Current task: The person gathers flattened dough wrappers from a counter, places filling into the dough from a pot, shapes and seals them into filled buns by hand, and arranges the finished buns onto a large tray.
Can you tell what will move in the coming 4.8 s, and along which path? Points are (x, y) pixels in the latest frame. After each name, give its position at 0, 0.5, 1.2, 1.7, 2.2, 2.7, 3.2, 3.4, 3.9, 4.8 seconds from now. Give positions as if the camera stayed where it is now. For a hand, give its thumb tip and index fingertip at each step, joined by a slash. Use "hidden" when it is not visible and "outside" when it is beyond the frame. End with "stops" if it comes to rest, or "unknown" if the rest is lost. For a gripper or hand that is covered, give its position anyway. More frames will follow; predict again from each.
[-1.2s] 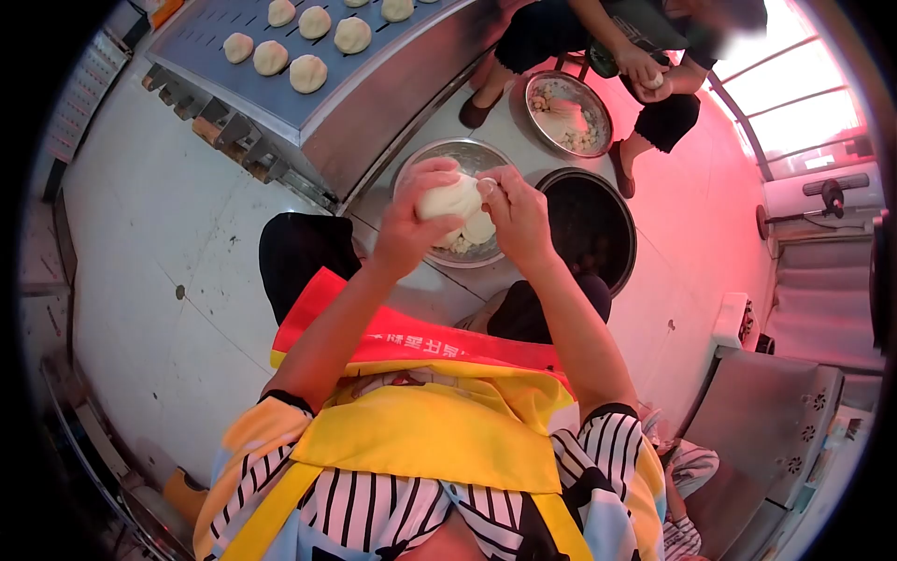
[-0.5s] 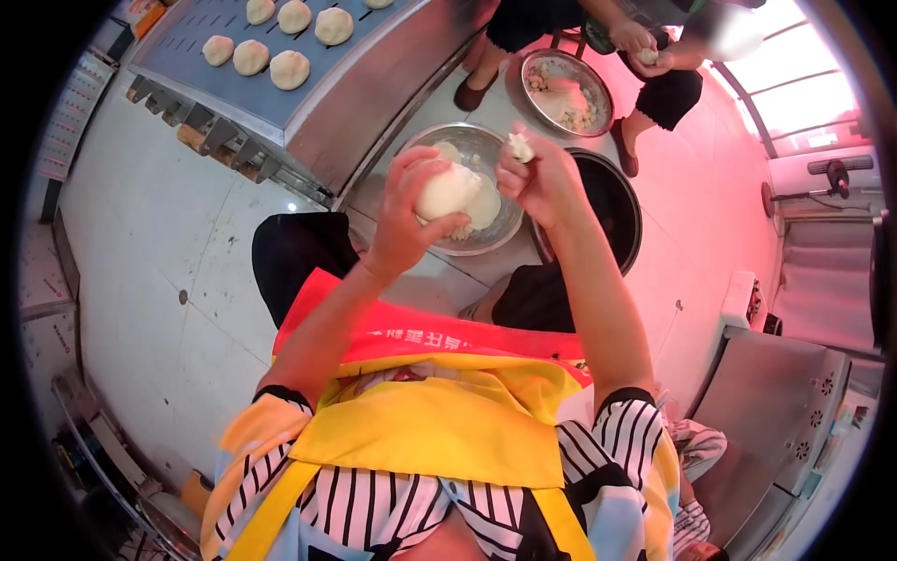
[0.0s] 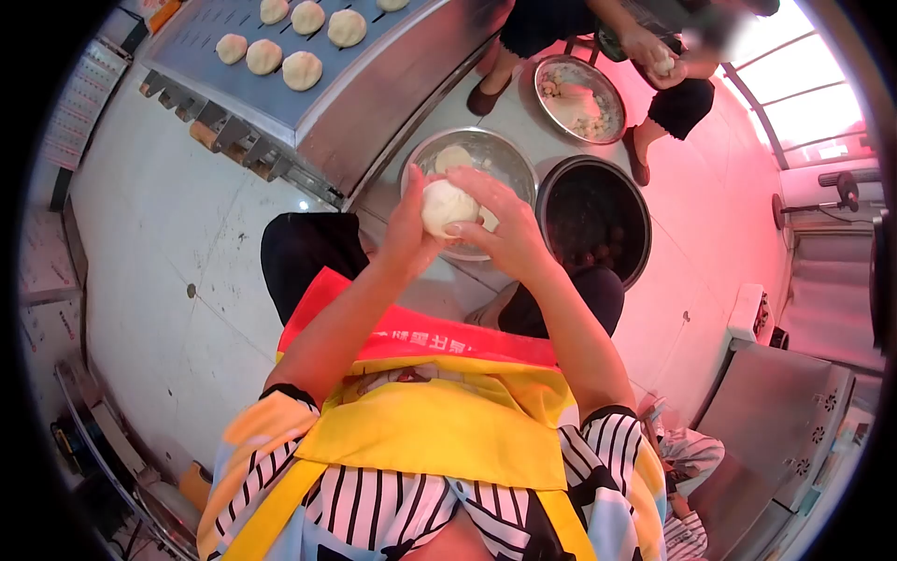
white filled dough bun: (450, 208) (469, 201) (456, 195) (455, 201) (455, 186) (473, 204) (468, 215) (469, 209) (464, 214) (447, 215)
left hand: (403, 169)/(459, 175) (422, 163)/(481, 178) (416, 160)/(466, 181) (414, 153)/(472, 182) (418, 144)/(472, 158) (439, 161)/(485, 191) (433, 163)/(485, 197) (431, 161)/(486, 189) (422, 168)/(479, 205) (411, 164)/(470, 193)
right hand: (457, 232)/(456, 180) (436, 236)/(474, 174) (430, 214)/(451, 180) (436, 215)/(448, 170) (423, 213)/(468, 154) (438, 223)/(465, 170) (447, 220)/(461, 174) (445, 223)/(467, 174) (429, 239)/(460, 181) (421, 231)/(441, 177)

